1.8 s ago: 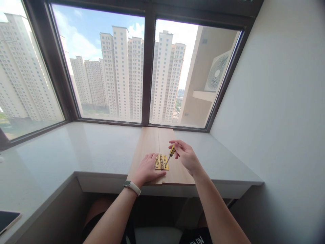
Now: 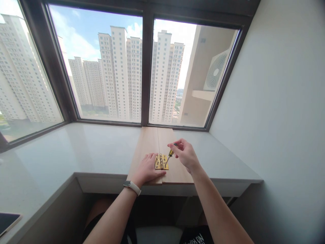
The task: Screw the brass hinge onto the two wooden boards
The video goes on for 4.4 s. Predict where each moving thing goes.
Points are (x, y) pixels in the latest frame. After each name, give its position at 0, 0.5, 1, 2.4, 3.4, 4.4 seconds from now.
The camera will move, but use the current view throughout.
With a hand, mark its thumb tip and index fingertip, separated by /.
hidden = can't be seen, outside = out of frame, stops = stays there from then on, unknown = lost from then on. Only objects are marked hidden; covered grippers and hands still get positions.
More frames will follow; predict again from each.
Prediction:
right hand: (171, 144)/(174, 147) (173, 143)/(171, 143) (174, 143)/(169, 142) (173, 143)/(170, 141) (172, 144)/(171, 145) (171, 145)/(175, 149)

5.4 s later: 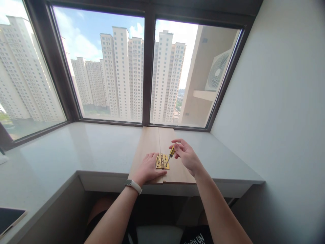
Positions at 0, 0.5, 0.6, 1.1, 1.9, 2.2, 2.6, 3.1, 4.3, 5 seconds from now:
right hand: (175, 144)/(172, 144) (173, 145)/(176, 148) (172, 145)/(177, 148) (174, 145)/(171, 145) (175, 144)/(173, 144) (173, 146)/(176, 148) (176, 143)/(171, 142) (169, 145)/(173, 147) (169, 144)/(165, 145) (168, 145)/(165, 144)

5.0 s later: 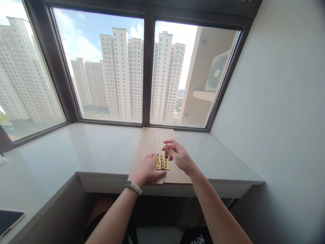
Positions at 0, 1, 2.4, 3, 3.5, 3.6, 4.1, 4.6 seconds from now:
yellow and black screwdriver: (166, 155) (168, 156) (166, 155) (167, 157) (166, 155) (166, 156) (184, 148) (206, 161)
left hand: (166, 173)/(161, 155) (166, 173)/(161, 154) (166, 173)/(161, 155) (166, 173)/(161, 155) (166, 173)/(161, 155) (166, 173)/(161, 155) (165, 173)/(160, 154) (152, 154)/(152, 150)
right hand: (167, 146)/(164, 144) (165, 149)/(170, 147) (168, 149)/(164, 150) (165, 150)/(171, 151) (168, 148)/(166, 147) (167, 150)/(166, 149) (194, 143)/(193, 138) (210, 167)/(211, 167)

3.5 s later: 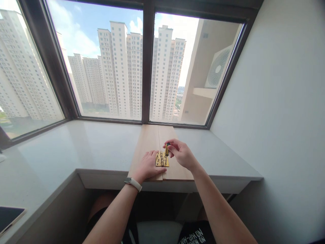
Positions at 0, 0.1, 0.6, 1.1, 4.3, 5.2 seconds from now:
yellow and black screwdriver: (167, 152) (167, 154) (183, 146) (206, 158) hidden (224, 159)
two wooden boards joined by a brass hinge: (160, 150) (160, 150) (160, 150) (160, 150) (163, 137) (172, 97)
left hand: (166, 170)/(161, 152) (166, 170)/(161, 152) (165, 170)/(160, 152) (151, 151)/(151, 147) unknown
right hand: (169, 145)/(166, 145) (167, 147)/(166, 146) (194, 140)/(193, 135) (210, 163)/(211, 164) (180, 142)/(181, 144) (186, 138)/(195, 133)

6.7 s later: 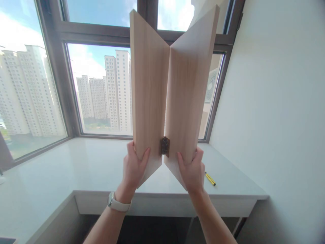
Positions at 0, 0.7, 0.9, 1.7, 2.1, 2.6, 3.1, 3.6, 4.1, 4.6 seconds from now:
yellow and black screwdriver: (208, 177) (208, 177) (208, 177) (208, 177) (208, 177) (208, 177) (208, 177) (208, 177) (201, 172) (174, 177)
two wooden boards joined by a brass hinge: (167, 106) (167, 116) (167, 123) (163, 175) (163, 184) (162, 169) (161, 165) stops
left hand: (148, 150)/(138, 143) (140, 146)/(131, 136) (139, 146)/(133, 135) (142, 179)/(141, 175) (143, 186)/(141, 184) (143, 170)/(139, 169) (141, 169)/(137, 165) stops
right hand: (180, 154)/(191, 148) (192, 152)/(201, 143) (193, 152)/(199, 141) (186, 184)/(186, 179) (186, 192)/(185, 188) (181, 173)/(181, 175) (187, 173)/(184, 171) (185, 174)/(183, 173) (205, 177)/(207, 176) (174, 179)/(175, 182)

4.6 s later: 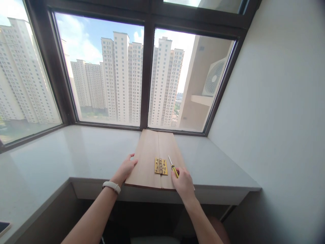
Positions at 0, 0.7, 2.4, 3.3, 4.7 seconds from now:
yellow and black screwdriver: (174, 168) (236, 170) stops
two wooden boards joined by a brass hinge: (159, 157) (160, 158) (209, 160) (211, 161) (211, 158)
right hand: (173, 170)/(174, 173) (186, 176)/(190, 174) (254, 184)/(257, 187) (260, 189)/(258, 194) (255, 182)/(255, 176)

